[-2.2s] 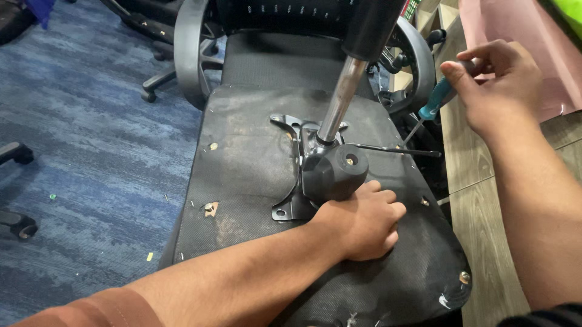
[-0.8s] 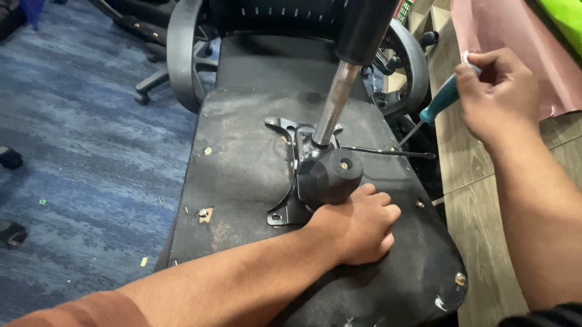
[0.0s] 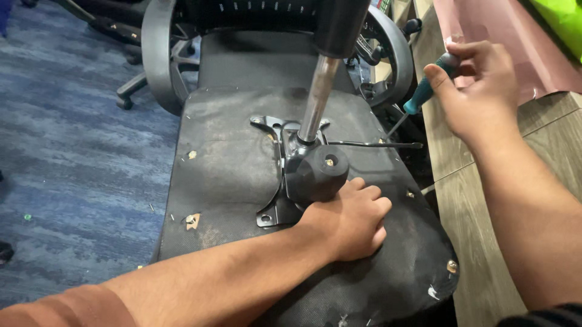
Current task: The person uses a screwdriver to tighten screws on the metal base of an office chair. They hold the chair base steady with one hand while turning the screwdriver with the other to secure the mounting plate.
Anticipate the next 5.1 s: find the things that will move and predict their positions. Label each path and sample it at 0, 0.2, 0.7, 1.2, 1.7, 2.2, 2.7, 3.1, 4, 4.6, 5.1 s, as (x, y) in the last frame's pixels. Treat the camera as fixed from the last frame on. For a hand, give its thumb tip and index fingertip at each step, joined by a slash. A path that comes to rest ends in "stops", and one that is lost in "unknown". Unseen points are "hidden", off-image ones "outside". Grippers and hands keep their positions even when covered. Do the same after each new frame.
right hand: (428, 69)/(451, 50) (437, 66)/(456, 49) (435, 68)/(460, 56) (431, 69)/(454, 53) (432, 66)/(454, 51) (439, 59)/(447, 42) (452, 66)/(458, 42) (450, 61)/(453, 45) (447, 58)/(450, 47) (445, 66)/(454, 49) (449, 64)/(457, 54)

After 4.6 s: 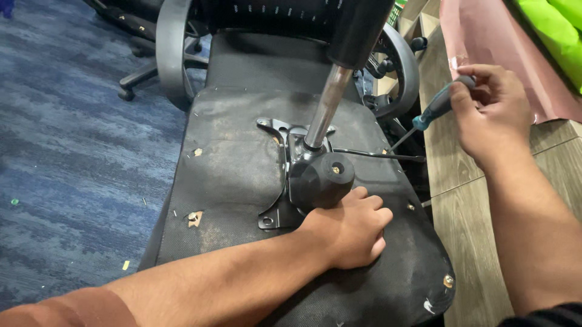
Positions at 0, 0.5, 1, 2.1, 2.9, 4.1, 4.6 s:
teal and gray screwdriver: (430, 114) (430, 114) (429, 114) (429, 112) (424, 114) (438, 126) (437, 117)
right hand: (452, 83)/(461, 68) (456, 82)/(464, 73) (445, 91)/(459, 72) (442, 84)/(456, 62) (436, 81)/(453, 70) (471, 92)/(464, 76) (465, 99)/(466, 68)

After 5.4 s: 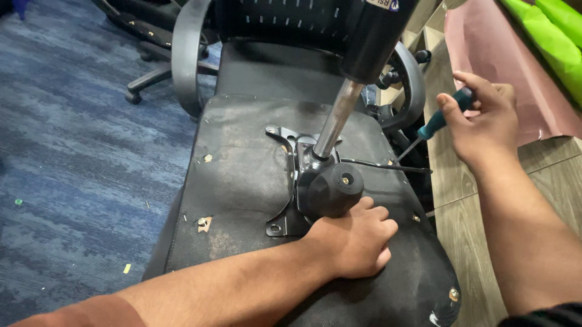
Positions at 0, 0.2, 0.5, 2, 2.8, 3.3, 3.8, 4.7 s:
teal and gray screwdriver: (433, 125) (431, 123) (430, 126) (436, 132) (441, 136) (439, 137) (430, 129) (442, 137)
right hand: (445, 101)/(460, 76) (452, 98)/(465, 73) (440, 97)/(456, 83) (453, 99)/(455, 98) (462, 101)/(481, 121) (477, 89)/(462, 116) (440, 88)/(455, 103) (469, 94)/(475, 113)

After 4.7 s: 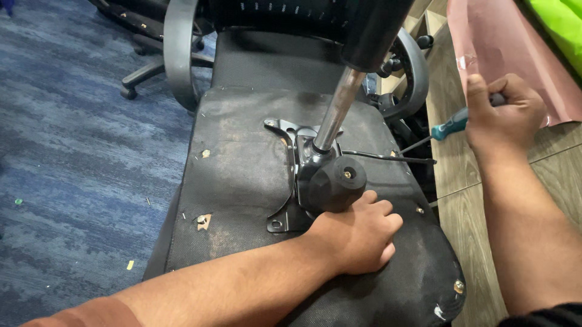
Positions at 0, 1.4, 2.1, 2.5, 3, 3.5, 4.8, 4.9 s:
right hand: (478, 82)/(484, 101) (479, 93)/(480, 67) (467, 92)/(477, 74) (475, 87)/(481, 74) (484, 93)/(489, 78) (472, 85)/(490, 84) (473, 97)/(488, 86) (465, 96)/(486, 91)

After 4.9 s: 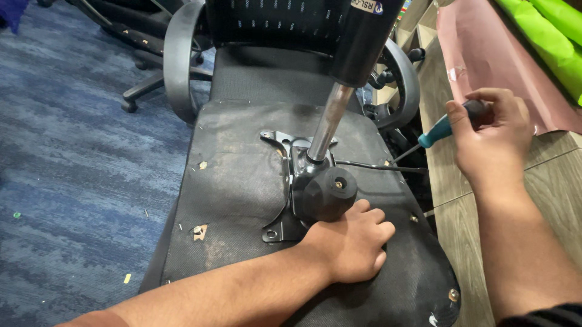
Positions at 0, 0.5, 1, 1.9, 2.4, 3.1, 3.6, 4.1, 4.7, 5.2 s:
teal and gray screwdriver: (435, 134) (432, 133) (438, 136) (472, 143) (439, 199) (421, 200) (412, 200) stops
left hand: (381, 256)/(379, 239) (383, 257)/(379, 240) (382, 257)/(379, 240) (382, 254)/(378, 239) (387, 284)/(391, 265) (355, 216)/(334, 164) (350, 219)/(335, 172) (356, 221)/(335, 176) (380, 217)/(389, 192) (377, 218)/(393, 192)
right hand: (451, 106)/(471, 100) (446, 110)/(470, 103) (444, 100)/(468, 109) (540, 125)/(520, 137) (469, 192)/(456, 179) (458, 192)/(469, 174) (442, 177)/(452, 181) (451, 177)/(460, 177) (449, 175)/(450, 177) (447, 171)/(452, 175)

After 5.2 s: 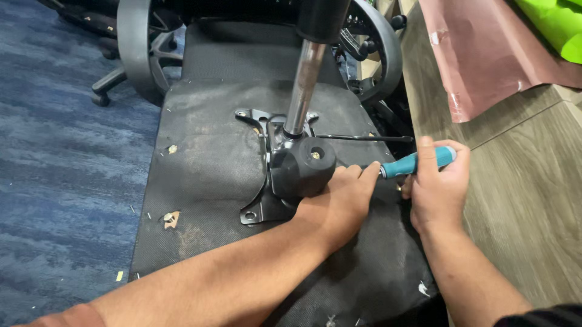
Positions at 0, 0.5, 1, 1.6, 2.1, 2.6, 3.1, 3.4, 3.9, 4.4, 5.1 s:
left hand: (358, 193)/(373, 165) (359, 191)/(372, 161) (357, 204)/(372, 169) (361, 201)/(367, 184) (364, 202)/(365, 186) (367, 208)/(365, 187) stops
right hand: (426, 138)/(433, 143) (428, 139)/(435, 142) (418, 148)/(437, 140) (439, 165)/(440, 149) (429, 141)/(439, 141) (425, 146)/(440, 138) (439, 164)/(442, 148) (442, 153)/(446, 140) (443, 157)/(443, 142) (435, 147)/(435, 147) (451, 160)/(448, 148)

